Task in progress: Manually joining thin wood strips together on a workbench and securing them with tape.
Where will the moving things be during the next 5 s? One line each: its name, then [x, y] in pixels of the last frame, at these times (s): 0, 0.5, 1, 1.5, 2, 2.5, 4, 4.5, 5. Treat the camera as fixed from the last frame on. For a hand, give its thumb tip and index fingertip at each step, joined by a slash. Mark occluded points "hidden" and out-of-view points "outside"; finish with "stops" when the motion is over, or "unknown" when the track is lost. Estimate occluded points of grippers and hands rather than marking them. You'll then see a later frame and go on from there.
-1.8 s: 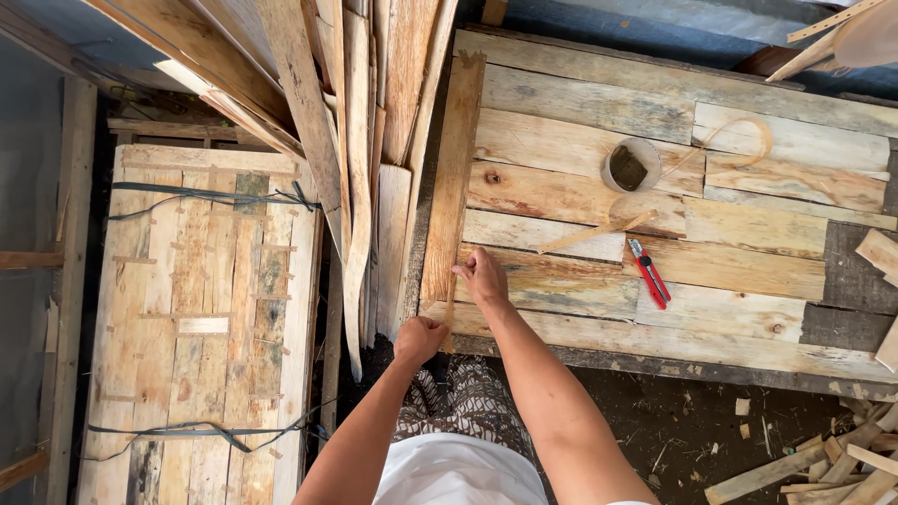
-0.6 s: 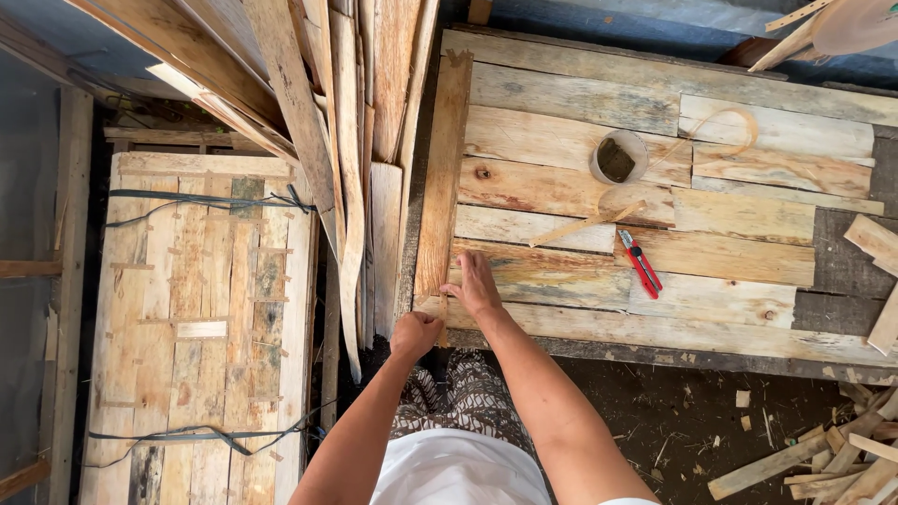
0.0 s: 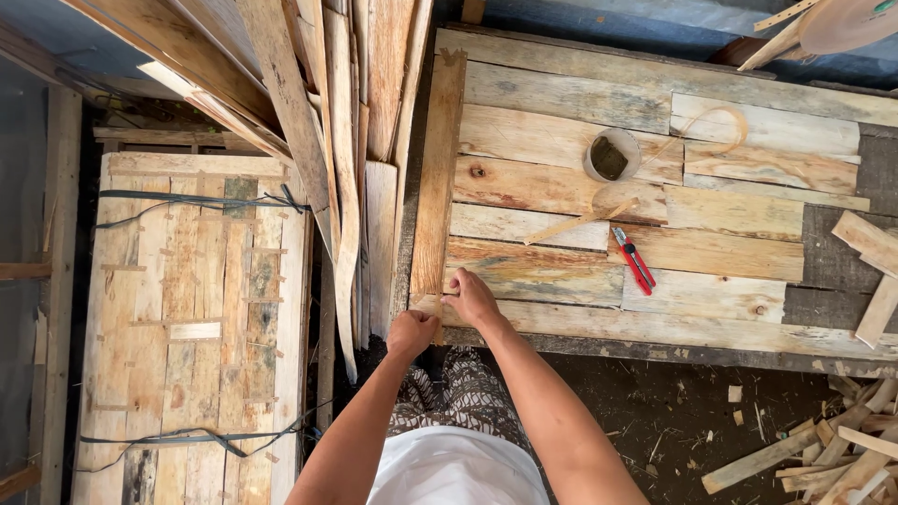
short piece of brown paper tape: [439, 307] [438, 306] [434, 308] [435, 311] [435, 310] [437, 307] [390, 265] stops
left hand: [435, 318]/[430, 321] [433, 321]/[428, 323] [433, 320]/[427, 325] [436, 319]/[428, 325] [441, 319]/[433, 321] [446, 330]/[439, 329] [419, 290]/[384, 272] stops
right hand: [440, 301]/[455, 288] [440, 289]/[454, 288] [432, 296]/[454, 286] [432, 302]/[454, 284] [430, 302]/[451, 285] [435, 291]/[452, 287] [431, 292]/[455, 282] [436, 283]/[456, 283] [447, 264]/[458, 281]

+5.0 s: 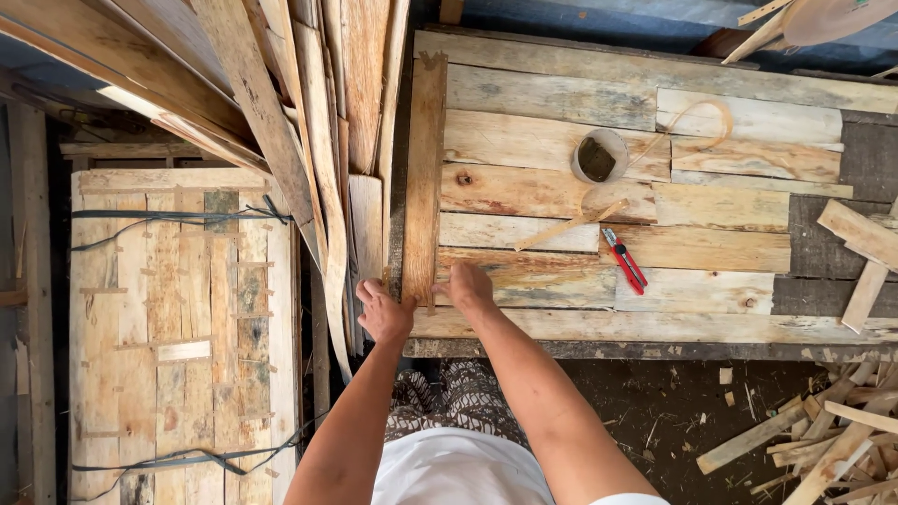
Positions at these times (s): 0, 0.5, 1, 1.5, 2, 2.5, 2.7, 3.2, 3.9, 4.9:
short piece of brown paper tape: [387, 276] [387, 275] [386, 275] [387, 276] [387, 278] [385, 281] [383, 283] [381, 288] [381, 294] [452, 312]
left hand: [414, 298]/[378, 283] [417, 298]/[379, 284] [415, 297]/[379, 283] [419, 296]/[380, 284] [416, 299]/[379, 286] [414, 302]/[378, 290] [412, 303]/[373, 291] [410, 309]/[375, 295] [410, 316]/[375, 300] [450, 315]/[447, 312]
right hand: [443, 271]/[454, 288] [435, 272]/[461, 284] [437, 267]/[461, 281] [439, 267]/[462, 275] [428, 277]/[456, 287] [424, 319]/[451, 310] [428, 311]/[450, 312] [425, 311]/[450, 308] [421, 319]/[450, 312] [455, 333]/[456, 324]

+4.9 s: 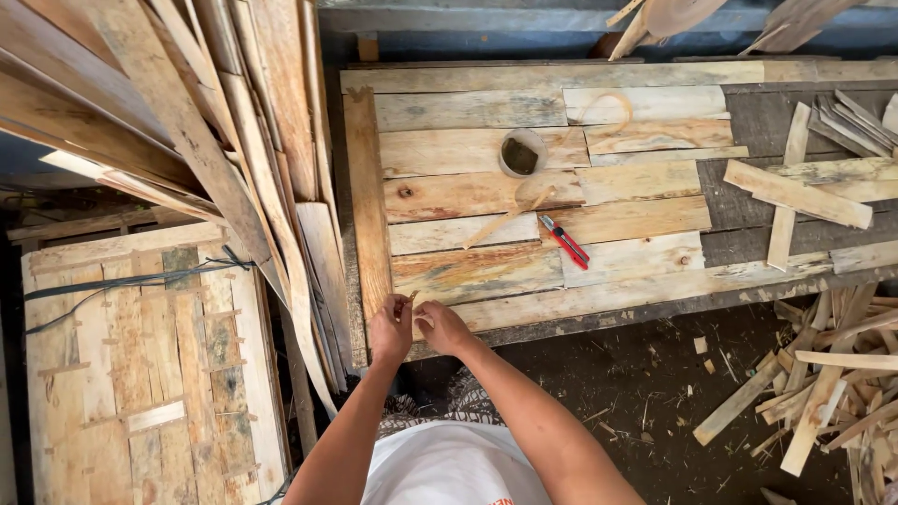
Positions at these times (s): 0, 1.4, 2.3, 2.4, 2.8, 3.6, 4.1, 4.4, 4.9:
short piece of brown paper tape: [411, 302] [530, 272] [538, 220] [542, 213] [560, 198] [574, 191] [550, 183] [536, 181] [558, 165]
clear plastic cup with dark sponge: [522, 153] [522, 153] [522, 153] [522, 153] [522, 153] [522, 153] [522, 153] [510, 162] [569, 134]
long curled strip of perforated paper tape: [536, 181] [536, 181] [536, 181] [536, 181] [536, 181] [547, 244] [542, 265] stops
left hand: [409, 303]/[406, 302] [527, 283]/[521, 283] [536, 229]/[532, 231] [542, 222]/[537, 225] [567, 207]/[563, 208] [579, 194]/[576, 198] [552, 189]/[550, 191] [540, 188]/[534, 188] [561, 173]/[552, 175]
right hand: [417, 321]/[417, 313] [541, 271]/[539, 272] [575, 213]/[571, 209] [586, 195]/[583, 189] [583, 156]/[572, 128] [617, 208]/[613, 207] [562, 168]/[562, 161] [528, 166]/[524, 161] [588, 142]/[589, 133]

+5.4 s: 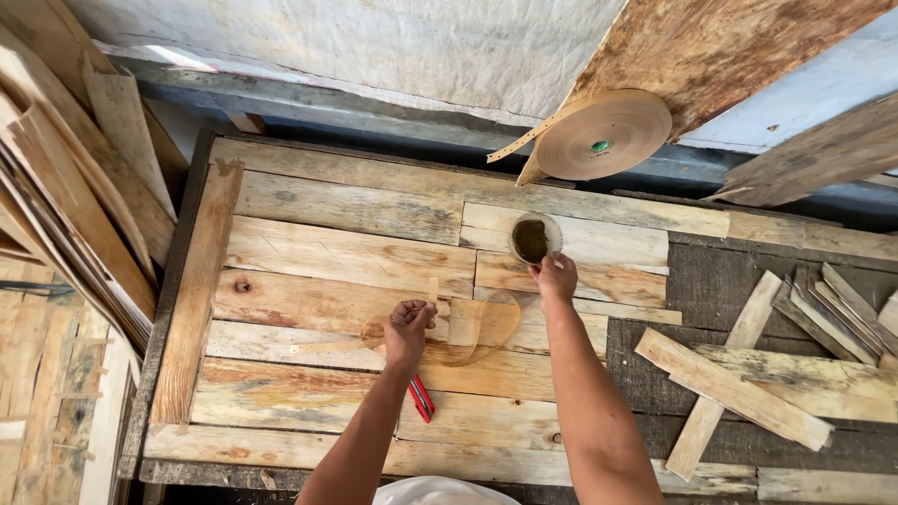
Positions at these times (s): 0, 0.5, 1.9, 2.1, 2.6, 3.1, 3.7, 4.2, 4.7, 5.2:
short piece of brown paper tape: [432, 292] [458, 301] [550, 243] [554, 244] [549, 243] [536, 253] [487, 263] [401, 264] [341, 236] [336, 209]
left hand: [429, 305]/[426, 305] [456, 305]/[451, 302] [540, 247]/[539, 243] [535, 246]/[535, 242] [527, 254]/[533, 233] [532, 258]/[527, 239] [477, 280]/[476, 268] [387, 285]/[390, 274] [327, 252]/[323, 245] [328, 223]/[324, 219]
right hand: [546, 256]/[553, 252] [518, 277]/[516, 276] [556, 240]/[560, 230] [555, 241]/[577, 228] [535, 248]/[557, 247] [535, 245]/[554, 249] [531, 247]/[531, 242] [411, 250]/[411, 249] [352, 218]/[358, 219] [344, 192]/[346, 191]

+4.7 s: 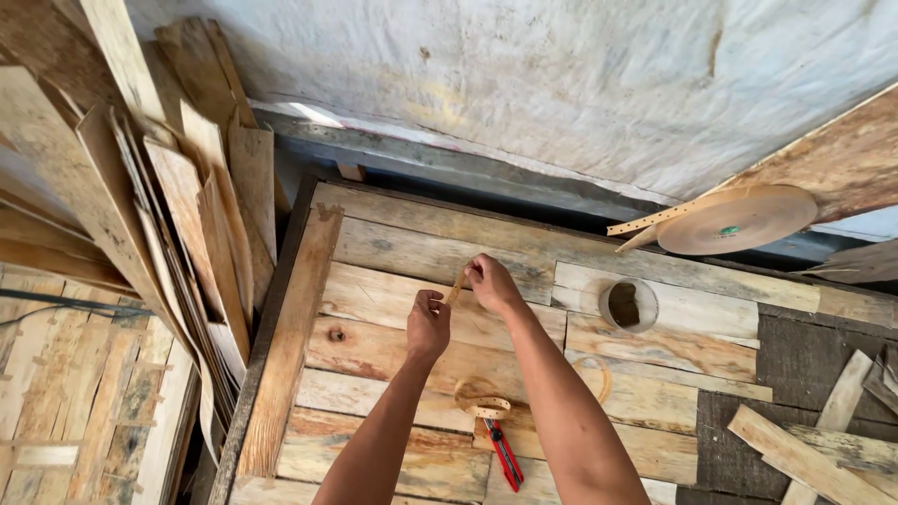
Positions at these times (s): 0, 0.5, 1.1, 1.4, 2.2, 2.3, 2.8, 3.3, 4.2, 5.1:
short piece of brown paper tape: [456, 288] [448, 259] [447, 260] [448, 259] [445, 262] [445, 262] [444, 261] [449, 260] [444, 263] [444, 267]
left hand: [446, 305]/[439, 296] [440, 272]/[436, 268] [440, 275]/[434, 268] [441, 274]/[434, 268] [438, 275]/[431, 269] [437, 275]/[431, 269] [445, 273]/[435, 265] [458, 277]/[453, 271] [436, 279]/[430, 273] [438, 281]/[434, 278]
right hand: [466, 270]/[470, 271] [457, 241]/[458, 240] [458, 243]/[460, 243] [456, 242]/[459, 242] [446, 247]/[465, 236] [445, 246]/[464, 236] [443, 250]/[461, 234] [448, 249]/[462, 235] [446, 258]/[464, 239] [450, 247]/[468, 241]

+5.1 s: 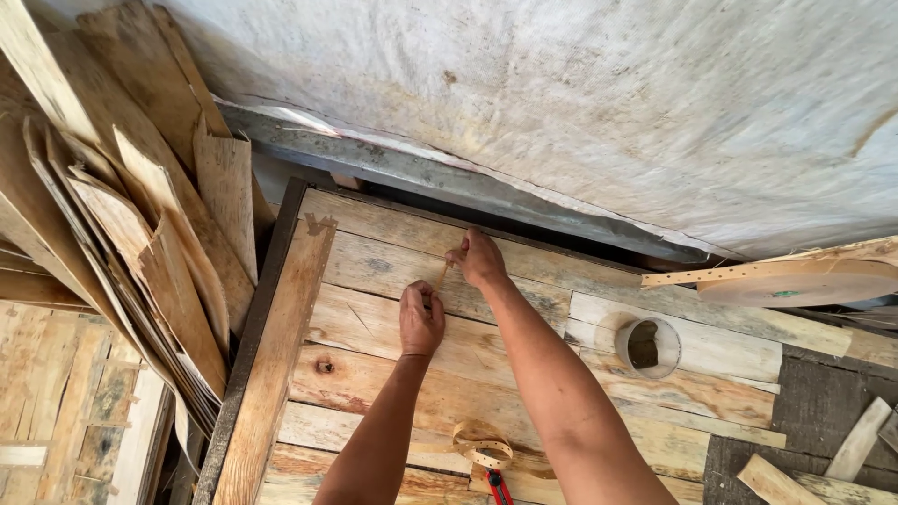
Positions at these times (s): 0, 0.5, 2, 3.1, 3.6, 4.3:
short piece of brown paper tape: [441, 278] [440, 278] [440, 276] [486, 336] [547, 385] [615, 387]
left hand: [433, 294]/[429, 291] [434, 295]/[430, 291] [433, 296]/[429, 290] [475, 352]/[469, 337] [533, 397]/[528, 394] [617, 395]/[607, 395]
right hand: [447, 254]/[468, 248] [448, 249]/[466, 249] [449, 252]/[464, 249] [481, 344]/[477, 344] [540, 392]/[536, 395] [621, 388]/[619, 389]

